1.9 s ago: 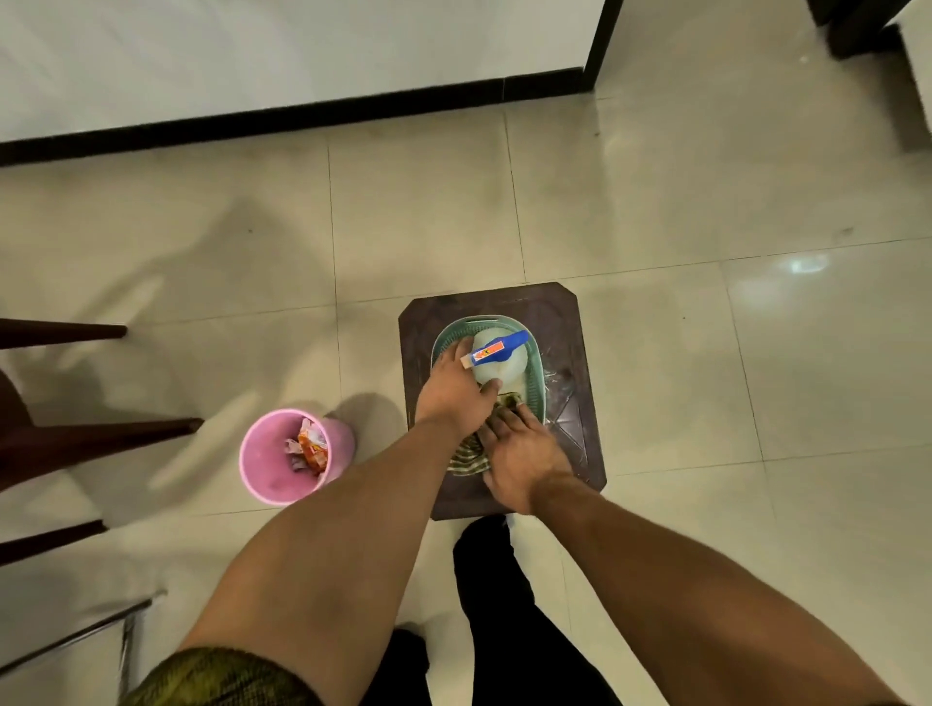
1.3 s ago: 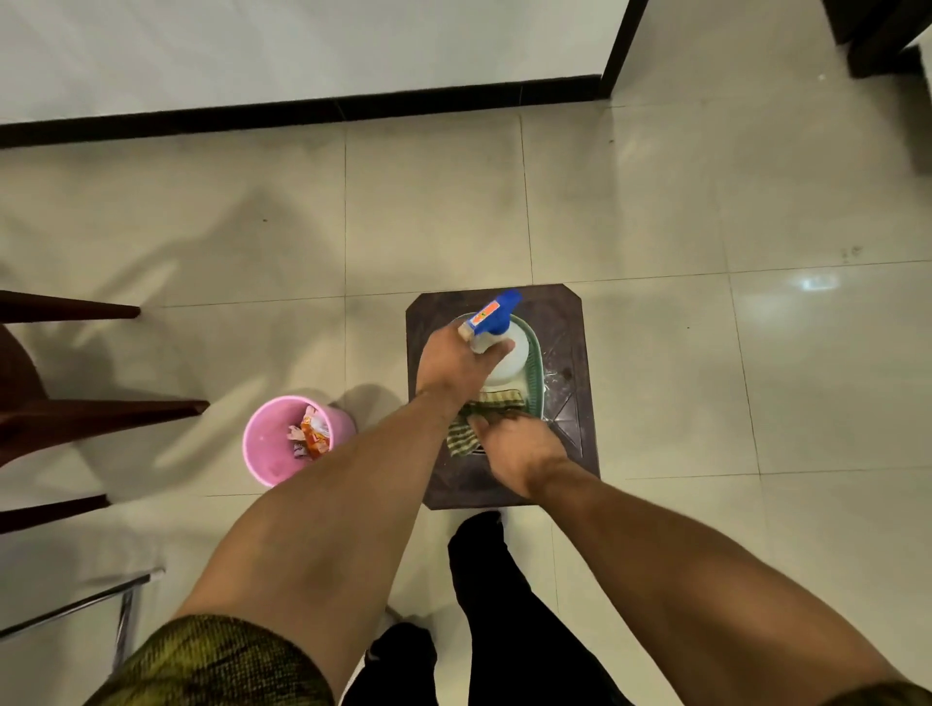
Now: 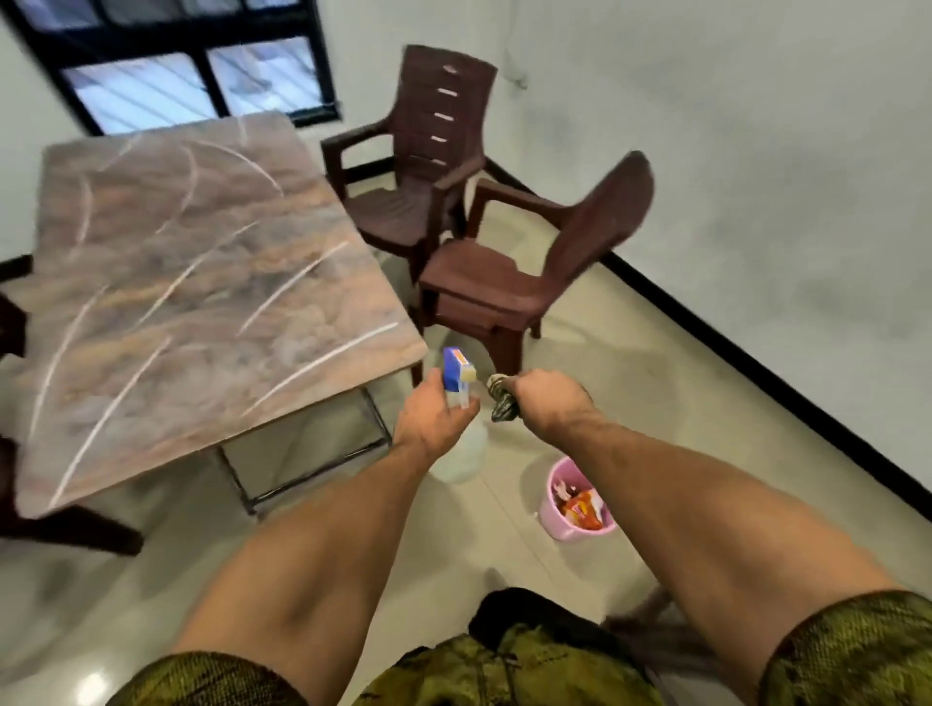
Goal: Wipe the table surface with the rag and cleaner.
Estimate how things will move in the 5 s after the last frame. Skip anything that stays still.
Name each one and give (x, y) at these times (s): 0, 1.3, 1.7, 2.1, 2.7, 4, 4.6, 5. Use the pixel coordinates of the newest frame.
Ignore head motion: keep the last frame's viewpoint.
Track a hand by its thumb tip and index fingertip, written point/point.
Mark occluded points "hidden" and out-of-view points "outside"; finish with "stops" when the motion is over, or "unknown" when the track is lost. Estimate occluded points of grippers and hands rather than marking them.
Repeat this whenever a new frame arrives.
white spray bottle with blue nozzle: (459, 396) (303, 273) (297, 286) (295, 293) (293, 302) (250, 374) (222, 372) (200, 371)
green checkered rag: (502, 397) (347, 237) (331, 267) (342, 243) (357, 266) (305, 373) (275, 355) (319, 313)
left hand: (476, 393)/(458, 389) (316, 269)/(304, 265) (299, 278)/(291, 281) (293, 283)/(282, 284) (292, 295)/(282, 296) (250, 371)/(232, 373) (226, 366)/(215, 375) (208, 364)/(187, 371)
right hand: (520, 397)/(510, 392) (356, 229)/(350, 227) (341, 290)/(324, 270) (325, 258)/(340, 245) (341, 282)/(356, 263) (292, 401)/(299, 380) (246, 380)/(248, 360) (299, 330)/(312, 311)

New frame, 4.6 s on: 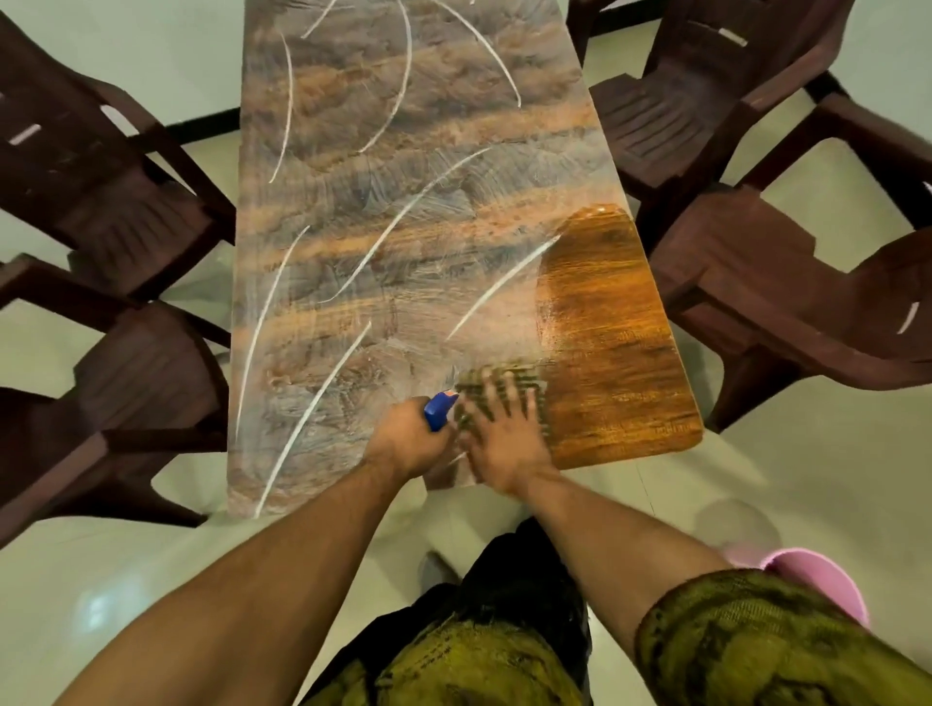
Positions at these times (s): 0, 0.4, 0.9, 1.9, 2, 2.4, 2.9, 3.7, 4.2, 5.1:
white spray bottle with blue nozzle: (438, 413) (410, 402) (356, 413) (276, 477) (265, 470) (219, 477) (153, 502) (197, 395) (217, 368) (218, 363)
green checkered rag: (501, 399) (565, 344) (398, 458) (372, 393) (316, 465) (284, 475) (235, 509) (267, 417) (312, 386) (274, 422)
left hand: (450, 424)/(436, 433) (427, 408)/(405, 421) (373, 418)/(351, 434) (295, 479)/(282, 494) (282, 473)/(273, 486) (237, 481)/(220, 499) (172, 506)/(149, 526) (210, 403)/(177, 414) (229, 376)/(200, 383) (224, 376)/(197, 373)
right hand: (464, 431)/(466, 392) (534, 364)/(551, 332) (396, 506)/(382, 468) (377, 423)/(354, 385) (337, 502)/(294, 489) (292, 526)/(255, 502) (230, 553)/(211, 545) (246, 462)/(259, 433) (296, 409)/(307, 370) (252, 446)/(290, 409)

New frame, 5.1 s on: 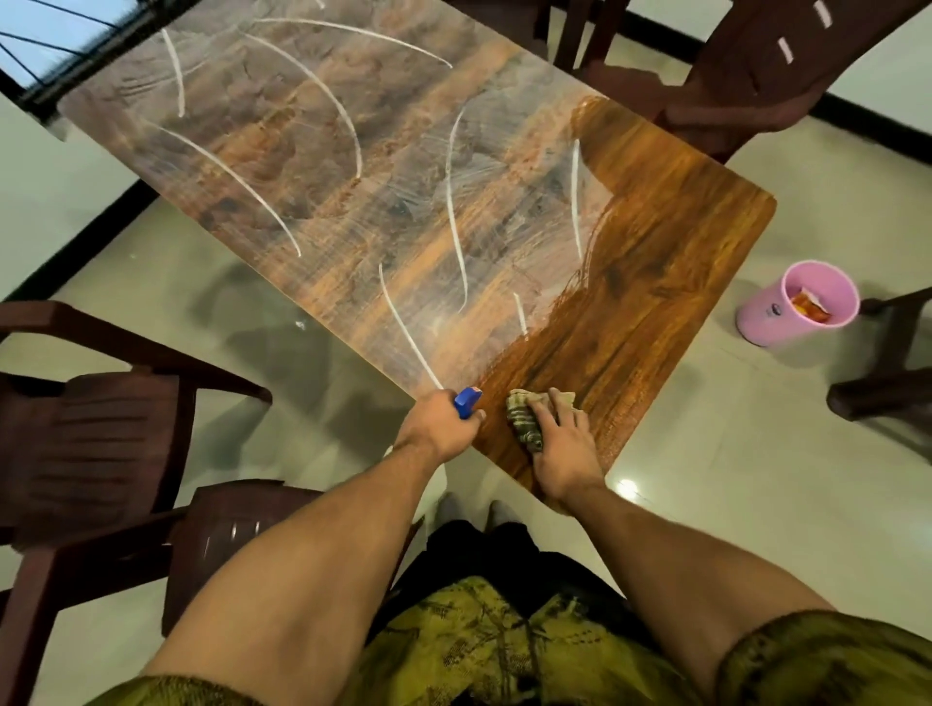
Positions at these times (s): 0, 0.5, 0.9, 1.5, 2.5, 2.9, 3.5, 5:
white spray bottle with blue nozzle: (466, 403) (427, 349) (446, 278) (462, 255) (539, 179) (549, 141) (537, 103) (489, 92)
green checkered rag: (536, 416) (510, 349) (510, 328) (498, 338) (549, 220) (568, 193) (591, 142) (522, 116)
left hand: (479, 410)/(460, 424) (433, 359)/(417, 365) (451, 290)/(435, 287) (463, 268)/(448, 267) (544, 189)/(530, 191) (547, 157)/(540, 153) (546, 116)/(530, 115) (493, 102)/(481, 104)
right hand: (539, 448)/(537, 397) (489, 372)/(490, 331) (485, 347)/(498, 303) (467, 320)/(507, 310) (523, 228)/(538, 203) (526, 199)/(542, 172) (563, 150)/(577, 128) (486, 133)/(495, 110)

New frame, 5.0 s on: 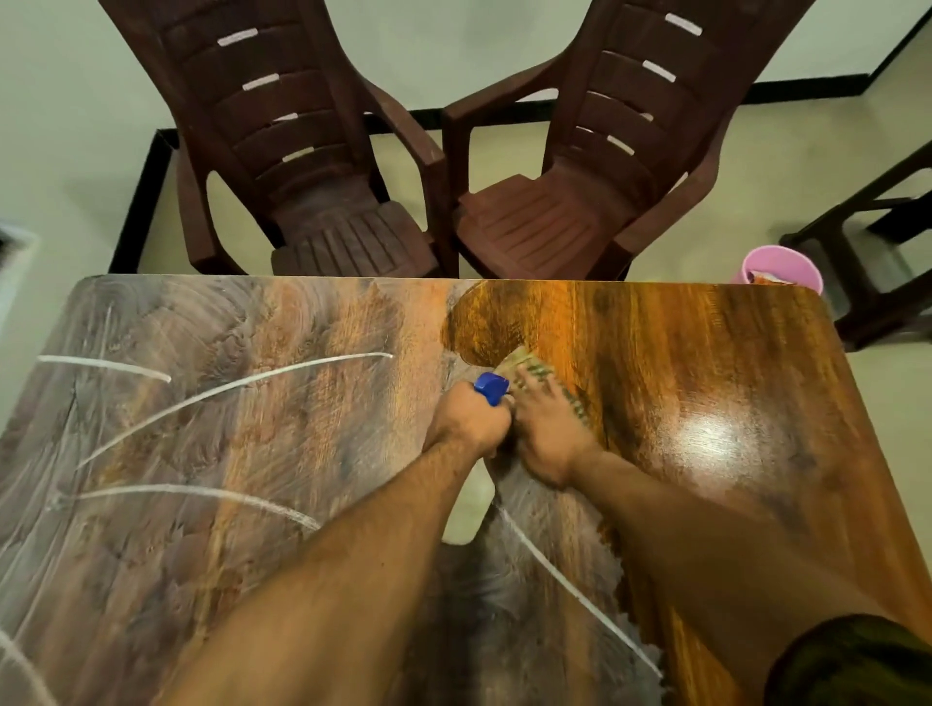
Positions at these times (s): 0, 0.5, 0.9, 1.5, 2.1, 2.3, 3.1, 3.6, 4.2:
white spray bottle with blue nozzle: (489, 390) (472, 474) (522, 576) outside outside outside outside outside (340, 594)
green checkered rag: (534, 381) (521, 484) (593, 568) outside outside outside outside outside (392, 644)
left hand: (503, 400)/(491, 411) (489, 484)/(475, 497) (545, 591)/(523, 599) outside outside outside outside outside (346, 615)/(333, 625)
right hand: (509, 428)/(492, 388) (509, 536)/(489, 486) (550, 609)/(538, 549) outside/(698, 678) outside outside outside outside/(523, 672) (326, 688)/(327, 622)

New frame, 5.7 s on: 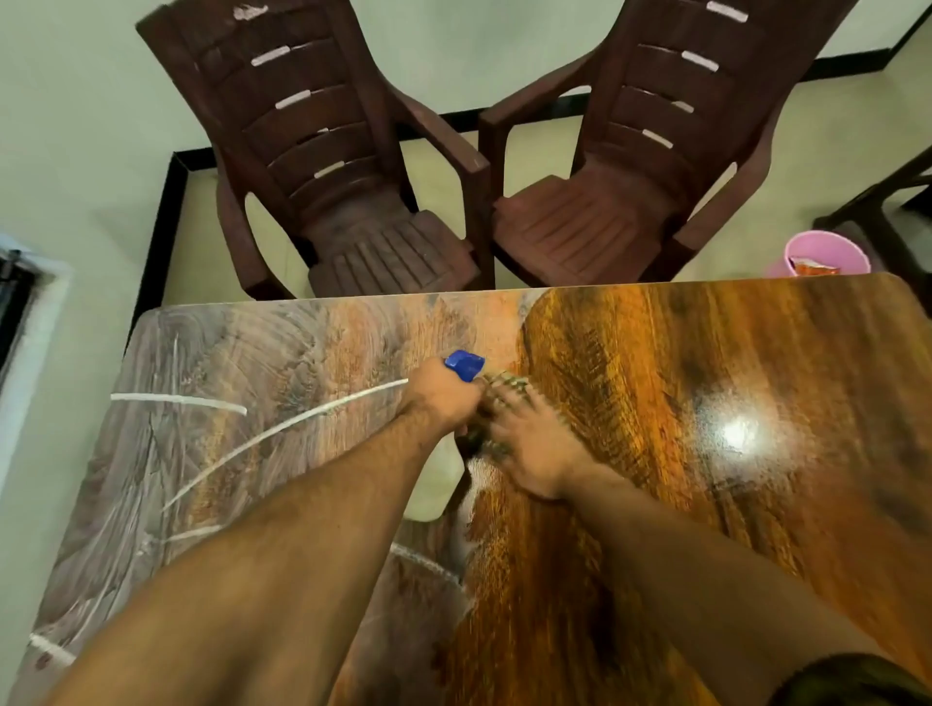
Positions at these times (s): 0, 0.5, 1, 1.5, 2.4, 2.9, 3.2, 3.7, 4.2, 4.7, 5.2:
white spray bottle with blue nozzle: (463, 367) (448, 329) (407, 361) (388, 499) outside outside outside outside outside outside outside
green checkered rag: (504, 405) (492, 327) (426, 325) (501, 447) outside outside outside outside outside outside outside
left hand: (476, 378)/(467, 391) (461, 335)/(451, 349) (429, 365)/(415, 380) (408, 515)/(390, 533) outside outside outside outside outside outside outside
right hand: (486, 446)/(471, 405) (471, 371)/(453, 336) (421, 369)/(400, 322) (492, 487)/(485, 434) outside outside outside outside outside outside outside

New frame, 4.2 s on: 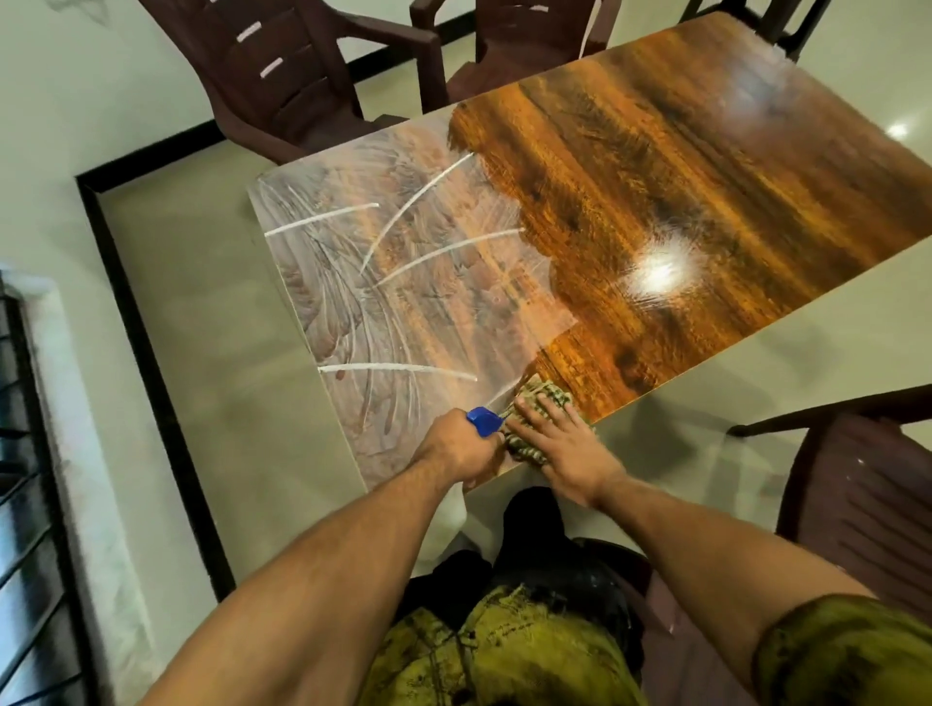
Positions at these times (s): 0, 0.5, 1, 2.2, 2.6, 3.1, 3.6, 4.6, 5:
white spray bottle with blue nozzle: (484, 424) (422, 423) (358, 441) (365, 401) (333, 361) (281, 334) (317, 300) (479, 211) (469, 190)
green checkered rag: (537, 418) (467, 447) (427, 450) (496, 373) (387, 388) (329, 378) (425, 348) (555, 284) (560, 280)
left hand: (498, 432)/(480, 453) (435, 432)/(422, 450) (378, 445)/(368, 467) (387, 409)/(374, 426) (348, 370)/(328, 390) (295, 346)/(278, 361) (329, 315)/(314, 323) (492, 223)/(473, 224) (473, 205)/(458, 197)
right hand: (536, 458)/(513, 413) (475, 481)/(448, 440) (441, 478)/(406, 437) (481, 398)/(483, 354) (345, 411)/(356, 371) (294, 400)/(303, 358) (395, 343)/(438, 334) (521, 272)/(562, 272) (532, 271)/(571, 273)

